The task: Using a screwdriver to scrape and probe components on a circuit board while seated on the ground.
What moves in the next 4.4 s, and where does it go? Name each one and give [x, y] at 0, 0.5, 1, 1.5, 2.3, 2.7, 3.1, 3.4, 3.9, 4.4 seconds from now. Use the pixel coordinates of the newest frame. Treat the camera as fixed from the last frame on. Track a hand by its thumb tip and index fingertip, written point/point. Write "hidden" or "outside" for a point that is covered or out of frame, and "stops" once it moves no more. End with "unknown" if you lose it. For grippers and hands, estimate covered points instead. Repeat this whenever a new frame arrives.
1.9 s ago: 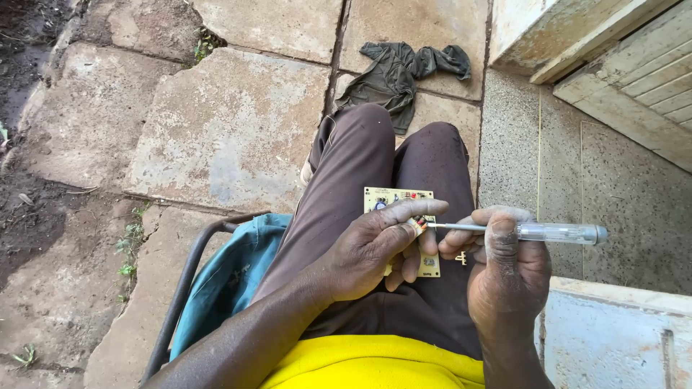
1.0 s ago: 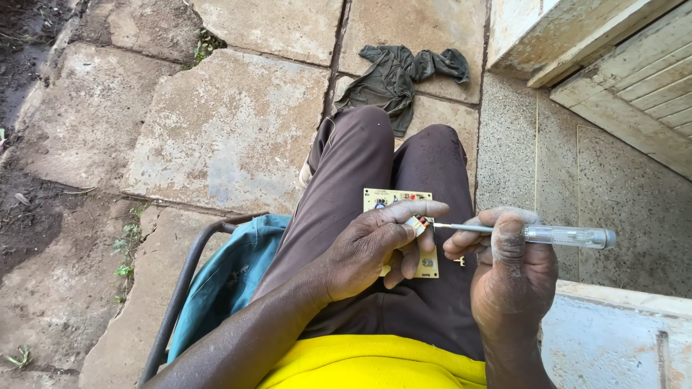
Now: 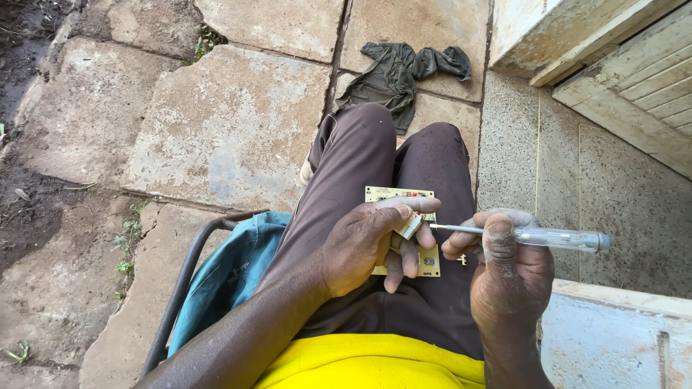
clear-handled tester screwdriver: [522, 236] [522, 235] [488, 261] [486, 259] [503, 247] [490, 254] [518, 255] [542, 256] [484, 229] [478, 227]
white plastic wire connector: [410, 225] [411, 225] [419, 228] [423, 225] [425, 231] [419, 228] [416, 221] [413, 221] [420, 226] [418, 230]
left hand: [402, 210]/[434, 206] [399, 219]/[435, 203] [406, 238]/[440, 208] [420, 236]/[434, 197] [430, 253]/[428, 225] [417, 238]/[426, 220] [405, 223]/[423, 201] [401, 223]/[419, 201] [414, 246]/[424, 191] [411, 250]/[423, 203]
right hand: [500, 227]/[478, 226] [500, 227]/[479, 226] [442, 232]/[468, 226] [442, 235]/[470, 226] [447, 245]/[476, 225] [438, 240]/[466, 227] [474, 232]/[493, 221] [524, 244]/[468, 252] [445, 250]/[443, 231] [440, 251]/[440, 234]

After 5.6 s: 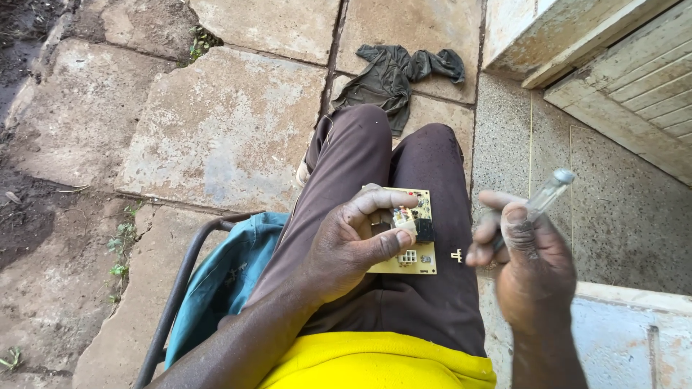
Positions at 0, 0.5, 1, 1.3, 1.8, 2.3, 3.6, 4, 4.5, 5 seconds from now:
clear-handled tester screwdriver: [524, 216] [486, 250] [483, 249] [489, 249] [484, 250] [489, 255] [488, 256] [491, 261] [474, 258] [467, 257]
white plastic wire connector: [403, 223] [406, 234] [401, 233] [411, 245] [424, 261] [422, 262] [415, 251] stops
small cream plastic clip: [456, 255] [456, 255] [457, 254] [456, 249] [450, 249] [456, 254] [439, 252] [445, 254] [436, 263] [435, 261]
left hand: [408, 241]/[414, 205] [410, 252]/[398, 221] [412, 258]/[399, 227] [422, 272]/[415, 245] [432, 291]/[426, 262] [433, 292]/[427, 264] [425, 278]/[416, 249] [422, 271]/[411, 246] [426, 277]/[421, 253] [427, 280]/[420, 253]
right hand: [514, 219]/[485, 203] [462, 270]/[460, 251] [459, 272]/[457, 250] [455, 271]/[457, 248] [445, 270]/[451, 252] [448, 271]/[457, 260] [448, 269]/[447, 245] [455, 268]/[448, 255] [446, 268]/[444, 253] [445, 271]/[451, 248]

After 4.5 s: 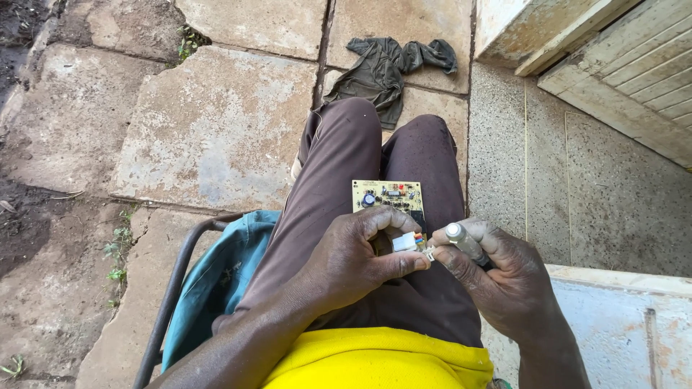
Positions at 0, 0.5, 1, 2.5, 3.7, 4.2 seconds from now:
clear-handled tester screwdriver: [470, 247] [463, 247] [455, 235] [463, 239] [459, 235] [455, 233]
left hand: [422, 269]/[416, 244] [423, 271]/[415, 244] [423, 274]/[417, 250] [414, 258]/[419, 225] [412, 257]/[424, 226] [410, 256]/[429, 227]
right hand: [442, 259]/[440, 244] [441, 261]/[447, 238] [433, 256]/[436, 236] [436, 245]/[433, 234] [436, 254]/[433, 235] [435, 254]/[430, 237]

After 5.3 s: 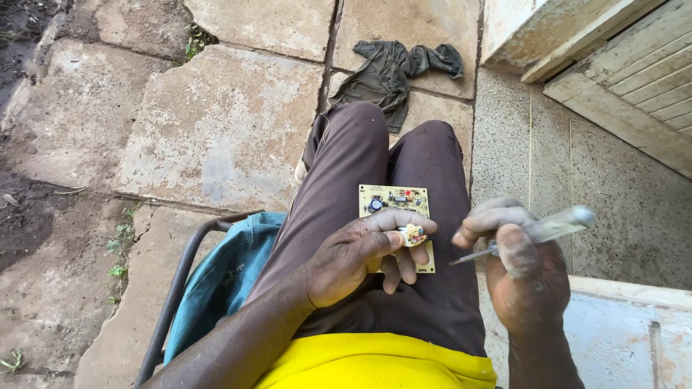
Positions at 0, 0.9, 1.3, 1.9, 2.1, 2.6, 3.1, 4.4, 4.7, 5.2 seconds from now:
clear-handled tester screwdriver: [522, 236] [509, 256] [503, 265] [527, 250] [483, 240] [464, 249] [448, 245] [465, 243] stops
white plastic wire connector: [411, 234] [407, 240] [405, 243] [402, 245] [400, 245] [408, 248] [408, 254] [414, 245] stops
left hand: [397, 234]/[429, 228] [390, 233]/[425, 232] [396, 239]/[417, 242] [393, 241]/[420, 243] [389, 242]/[410, 231] [398, 243]/[408, 240] [394, 245]/[414, 243] [398, 245]/[424, 232] [399, 237]/[416, 231] [408, 252]/[415, 233]
right hand: [511, 232]/[470, 232] [491, 249]/[476, 248] [476, 259]/[464, 257] [511, 243]/[492, 247] [450, 256]/[442, 239] [428, 262]/[418, 246] [427, 263]/[419, 254] [435, 263]/[432, 240] stops

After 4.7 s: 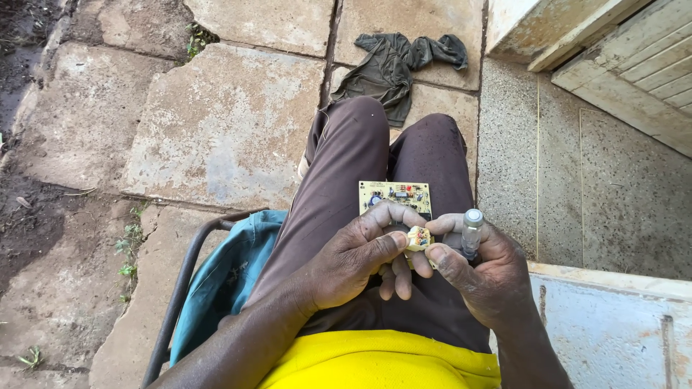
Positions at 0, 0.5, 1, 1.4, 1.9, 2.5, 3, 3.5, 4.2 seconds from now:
clear-handled tester screwdriver: [470, 238] [469, 237] [466, 236] [466, 231] [456, 233] [466, 237] [470, 244] [467, 231] [522, 241]
left hand: [400, 234]/[418, 227] [411, 249]/[418, 229] [413, 251]/[419, 237] [414, 252]/[419, 237] [417, 261]/[417, 244] [414, 254]/[422, 238] [412, 256]/[423, 229] [411, 252]/[421, 226] [412, 244]/[422, 235]
right hand: [436, 258]/[436, 233] [434, 258]/[434, 233] [437, 258]/[435, 237] [439, 260]/[434, 235] [435, 258]/[434, 239] [439, 262]/[436, 239] [433, 267]/[437, 238] [440, 258]/[434, 232] [503, 246]/[490, 233]

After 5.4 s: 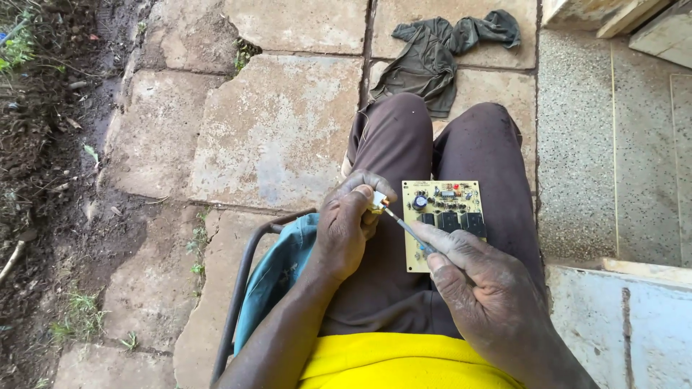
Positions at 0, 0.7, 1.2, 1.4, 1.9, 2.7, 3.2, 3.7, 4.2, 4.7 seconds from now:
clear-handled tester screwdriver: [426, 246] [429, 245] [429, 246] [429, 245] [429, 247] [429, 251] [428, 249] [427, 250] [435, 243] [437, 234]
left hand: [364, 191]/[390, 197] [370, 189]/[394, 201] [367, 189]/[392, 200] [369, 189]/[391, 199] [370, 191]/[393, 207] [362, 188]/[385, 197] [368, 189]/[391, 200] [371, 192]/[391, 205] [366, 181]/[388, 174] [360, 181]/[381, 184]
right hand: [438, 267]/[420, 236] [435, 264]/[420, 230] [436, 267]/[420, 230] [437, 267]/[422, 231] [437, 268]/[423, 235] [436, 271]/[424, 238] [435, 262]/[419, 234] [431, 259]/[416, 234] [438, 258]/[425, 230] [440, 249]/[429, 225]

